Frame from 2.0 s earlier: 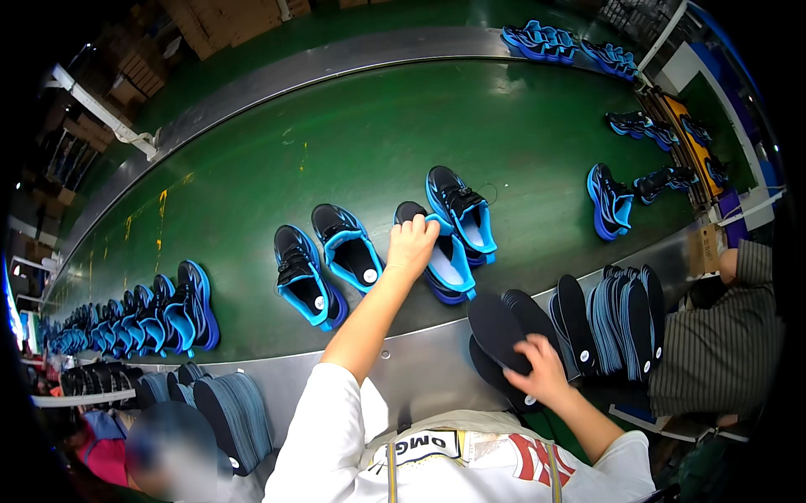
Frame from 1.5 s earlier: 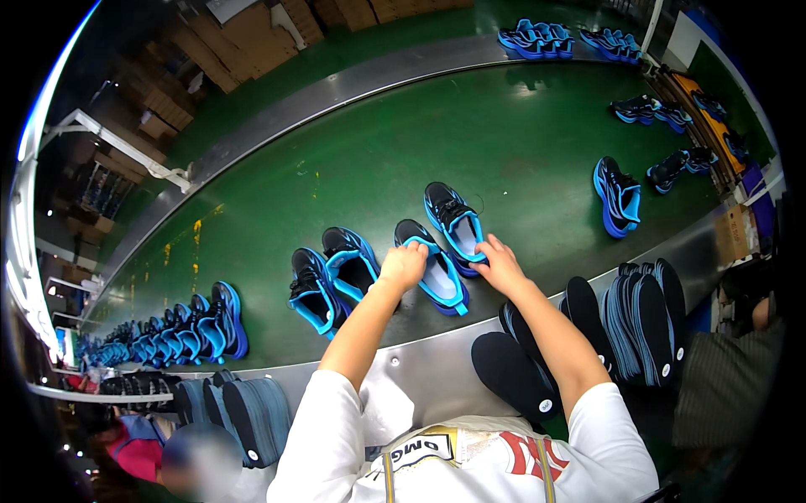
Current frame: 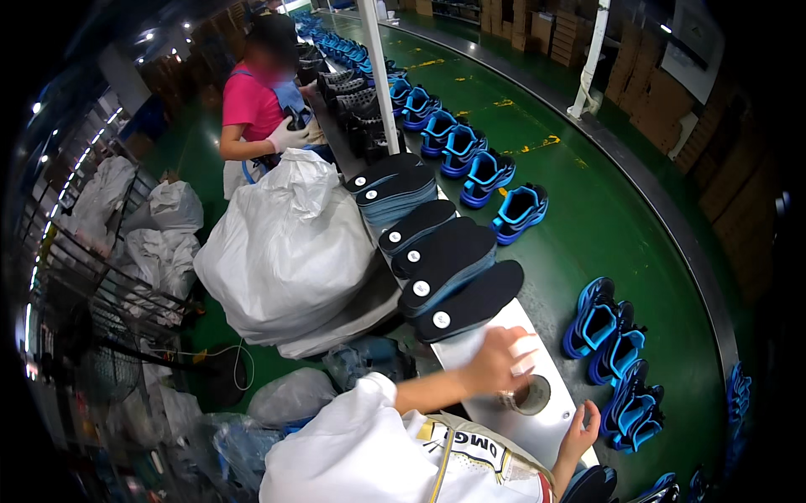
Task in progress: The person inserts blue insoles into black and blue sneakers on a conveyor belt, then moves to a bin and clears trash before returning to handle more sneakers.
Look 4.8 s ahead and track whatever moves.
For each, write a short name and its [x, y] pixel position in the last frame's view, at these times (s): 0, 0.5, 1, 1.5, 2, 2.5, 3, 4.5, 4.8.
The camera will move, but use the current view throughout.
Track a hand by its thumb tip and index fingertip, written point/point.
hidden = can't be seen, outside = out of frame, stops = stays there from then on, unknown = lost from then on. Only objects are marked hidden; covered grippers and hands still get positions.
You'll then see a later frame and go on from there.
black and blue insole: hidden [419, 228] [420, 231] [489, 190] [589, 500] outside [628, 430] [615, 404] [607, 405]
left hand: [531, 361]/[534, 353] [409, 248]/[394, 224] [419, 275]/[410, 248] [471, 240]/[452, 227] outside/[577, 494] [635, 379]/[632, 363] [631, 392]/[626, 376] [636, 392]/[625, 392] [635, 391]/[625, 390]
right hand: [582, 409]/[586, 404] [552, 396]/[556, 393] [550, 412]/[555, 410] [546, 419]/[567, 403] outside outside [621, 459]/[625, 456] [608, 413]/[605, 413] [603, 420]/[601, 417]

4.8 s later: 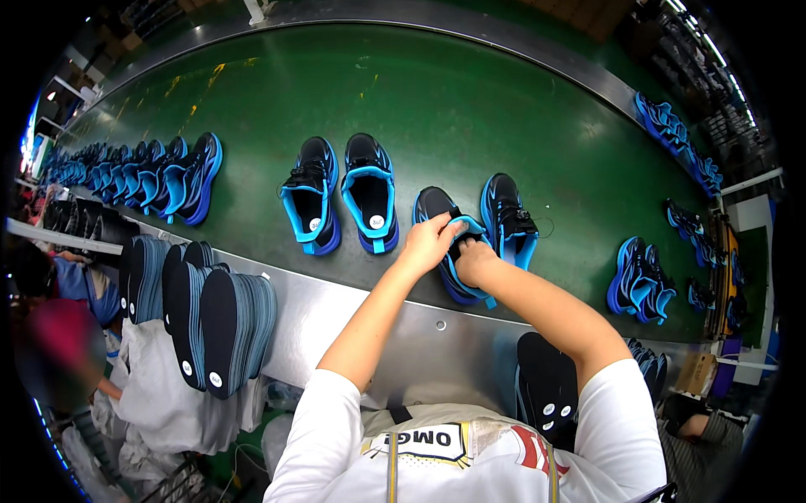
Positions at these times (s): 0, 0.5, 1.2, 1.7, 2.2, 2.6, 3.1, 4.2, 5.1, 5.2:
black and blue sneaker: [452, 248] [456, 247] [457, 257] [444, 220] [437, 210] stops
black and blue sneaker: [509, 223] [509, 223] [509, 223] [509, 223] [519, 257] [527, 260] [530, 259] [531, 263] [536, 255] [531, 254]
black and blue insole: [461, 248] [464, 259] [468, 277] [449, 226] [449, 218] stops
black and blue insole: hidden hidden [556, 364] [552, 370] [611, 305] [541, 261] [538, 266] [531, 270] [544, 260] [540, 260]
left hand: [458, 223]/[447, 231] [454, 220]/[447, 198] [452, 261]/[458, 238] [435, 195]/[452, 170] [519, 218]/[513, 212] [530, 230]/[524, 223] [538, 235]/[525, 229] [527, 233]/[521, 215] [514, 232]/[517, 224] [517, 231]/[517, 224]
right hand: [464, 270]/[465, 264] [463, 295]/[478, 293] [494, 352]/[494, 330] [546, 404]/[566, 387] [615, 320]/[610, 320] [542, 285]/[541, 284] [546, 294]/[547, 290] [538, 300]/[541, 297] [540, 306]/[544, 287] [549, 322]/[558, 295]

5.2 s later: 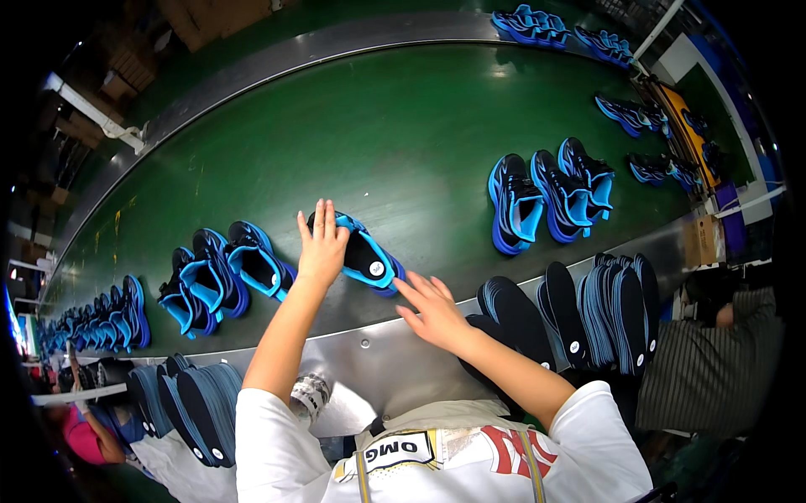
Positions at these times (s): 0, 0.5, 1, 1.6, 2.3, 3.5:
black and blue insole: hidden hidden hidden hidden [159, 436] [183, 381]
left hand: [337, 238]/[334, 233] [427, 164]/[423, 161] [521, 175]/[510, 175] [264, 356]/[269, 356] [157, 416]/[157, 417] [184, 398]/[186, 397]
right hand: [402, 312]/[398, 281] [497, 388]/[507, 356] [497, 384]/[507, 361] [515, 370]/[528, 336] [519, 356]/[551, 323] [473, 393]/[484, 377]

